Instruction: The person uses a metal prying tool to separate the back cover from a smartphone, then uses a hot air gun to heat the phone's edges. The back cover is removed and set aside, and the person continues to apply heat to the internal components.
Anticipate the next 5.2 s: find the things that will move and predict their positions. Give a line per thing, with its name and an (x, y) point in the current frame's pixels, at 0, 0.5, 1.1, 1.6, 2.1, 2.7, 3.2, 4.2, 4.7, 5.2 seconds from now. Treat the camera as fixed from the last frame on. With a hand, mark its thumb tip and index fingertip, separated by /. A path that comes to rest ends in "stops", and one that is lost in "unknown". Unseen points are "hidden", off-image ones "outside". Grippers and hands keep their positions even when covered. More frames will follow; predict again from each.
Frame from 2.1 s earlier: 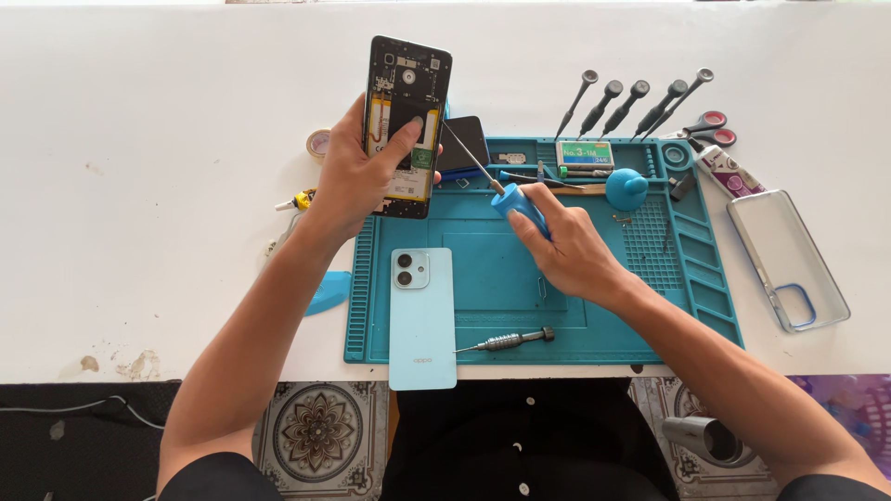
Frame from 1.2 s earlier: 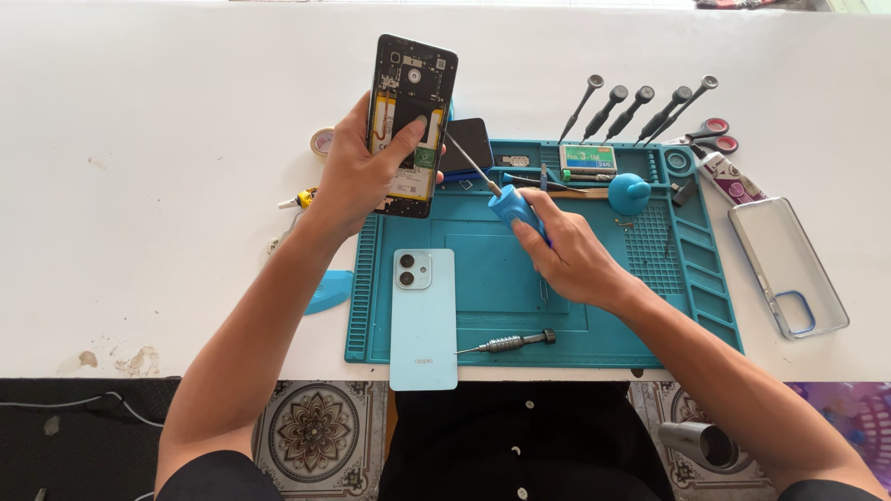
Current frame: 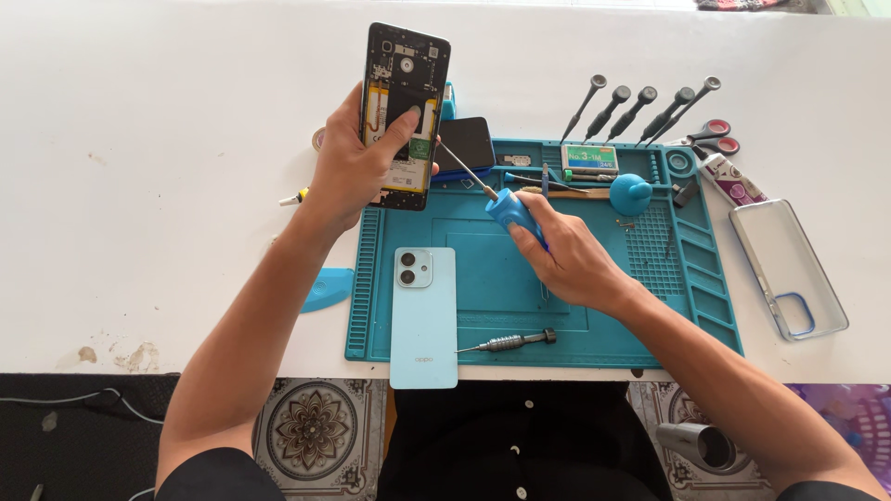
left hand: (416, 114)/(414, 95) (416, 117)/(415, 101) (424, 121)/(419, 105) (432, 127)/(420, 106) (431, 123)/(416, 103) (431, 129)/(417, 103) (434, 134)/(421, 106) (430, 132)/(418, 106) (435, 137)/(423, 109) (438, 137)/(424, 111)
right hand: (512, 229)/(510, 206) (513, 227)/(511, 201) (510, 227)/(514, 202) (511, 226)/(515, 201) (511, 225)/(516, 201) (512, 223)/(516, 199) (513, 222)/(517, 200) (515, 224)/(516, 200) (515, 220)/(522, 215) (517, 221)/(525, 221)

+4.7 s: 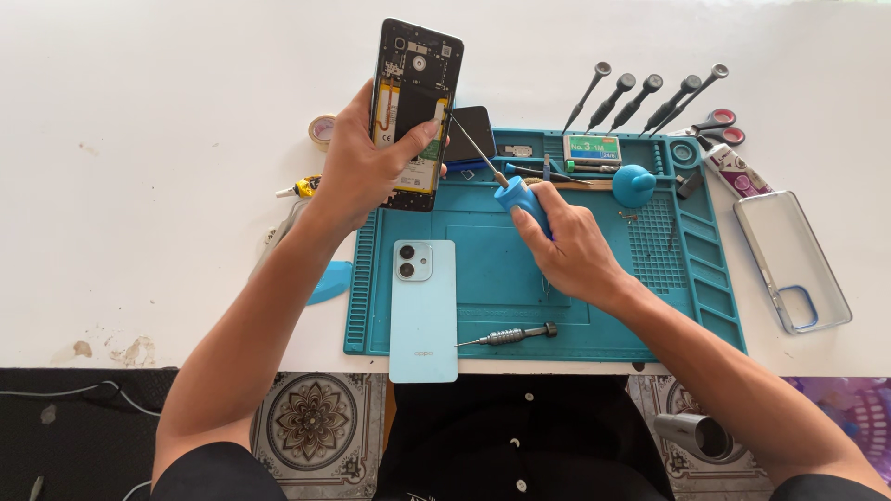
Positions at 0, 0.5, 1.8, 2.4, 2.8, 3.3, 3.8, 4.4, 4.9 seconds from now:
left hand: (434, 127)/(423, 98) (437, 127)/(424, 100) (439, 129)/(426, 103) (440, 128)/(426, 102) (444, 132)/(433, 103) (442, 129)/(427, 101) (444, 132)/(432, 100) stops

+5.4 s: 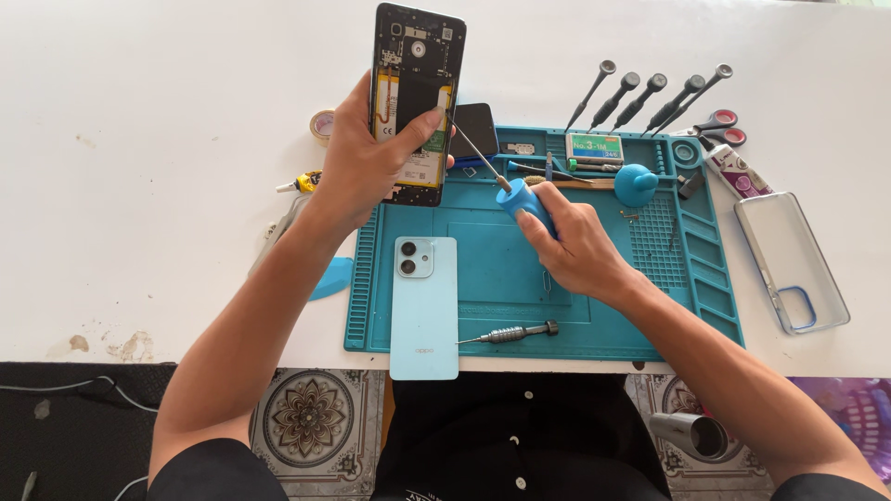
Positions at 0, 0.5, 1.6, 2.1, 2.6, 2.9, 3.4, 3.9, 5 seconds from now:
smartphone with exposed internals: (414, 104) (414, 104) (415, 106) (418, 105) (421, 109) stops
left hand: (437, 116)/(425, 88) (438, 114)/(427, 86) (440, 118)/(426, 88) (443, 118)/(428, 86) (446, 123)/(429, 91) (446, 126)/(432, 92) (455, 133)/(439, 100) (450, 128)/(435, 95) (446, 126)/(431, 93)

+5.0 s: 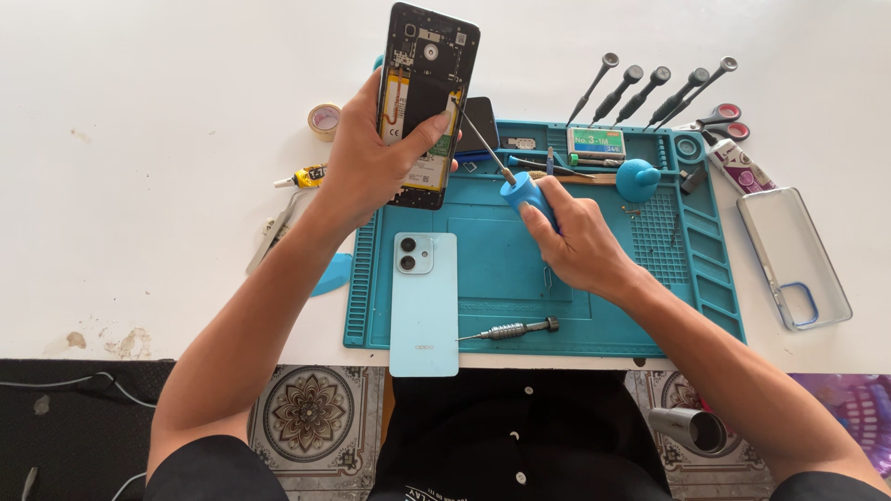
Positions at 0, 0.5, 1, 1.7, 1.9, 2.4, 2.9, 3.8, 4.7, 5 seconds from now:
smartphone with exposed internals: (423, 107) (429, 114) (423, 115) (412, 112) (414, 114) (419, 119) (399, 107) (433, 148) (416, 123) (415, 127)
blue electric tool with metal rod: (526, 199) (526, 199) (522, 199) (522, 196) (522, 197) (521, 194) (526, 191) (538, 195) (551, 189) (543, 177)
left hand: (446, 121)/(431, 87) (452, 129)/(440, 101) (449, 125)/(438, 96) (441, 120)/(431, 92) (441, 121)/(431, 94) (442, 118)/(435, 99) (412, 93)/(417, 88) (443, 116)/(454, 142) (434, 111)/(423, 106) (430, 115)/(421, 99)
right hand: (525, 208)/(525, 209) (525, 208)/(526, 209) (521, 207)/(524, 209) (517, 206)/(519, 205) (516, 206)/(520, 207) (518, 203)/(518, 202) (523, 196)/(522, 199) (530, 209)/(530, 201) (563, 183)/(535, 184) (541, 190)/(531, 174)

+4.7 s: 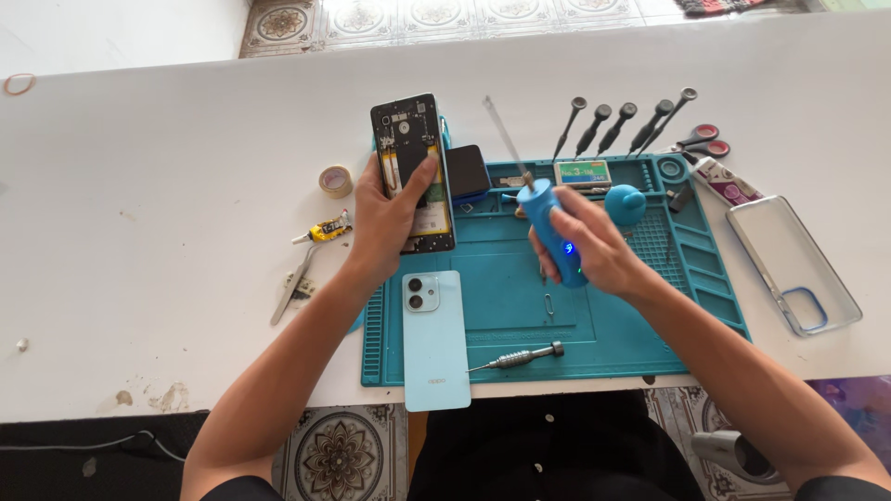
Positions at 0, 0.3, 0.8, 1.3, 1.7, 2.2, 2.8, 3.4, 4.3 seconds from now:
smartphone with exposed internals: (415, 174) (414, 177) (382, 171) (335, 167) (330, 167) stops
blue electric tool with metal rod: (546, 220) (538, 210) (517, 233) (510, 246) (504, 252) (505, 246) (503, 251) stops
left hand: (430, 162)/(421, 158) (426, 166)/(418, 152) (372, 147)/(395, 136) (283, 144)/(332, 134) (284, 148)/(335, 128) stops
right hand: (556, 214)/(531, 216) (537, 222)/(527, 208) (515, 240)/(505, 228) (508, 258)/(496, 240) (500, 267)/(494, 250) (502, 258)/(496, 246) (500, 265)/(495, 247) stops

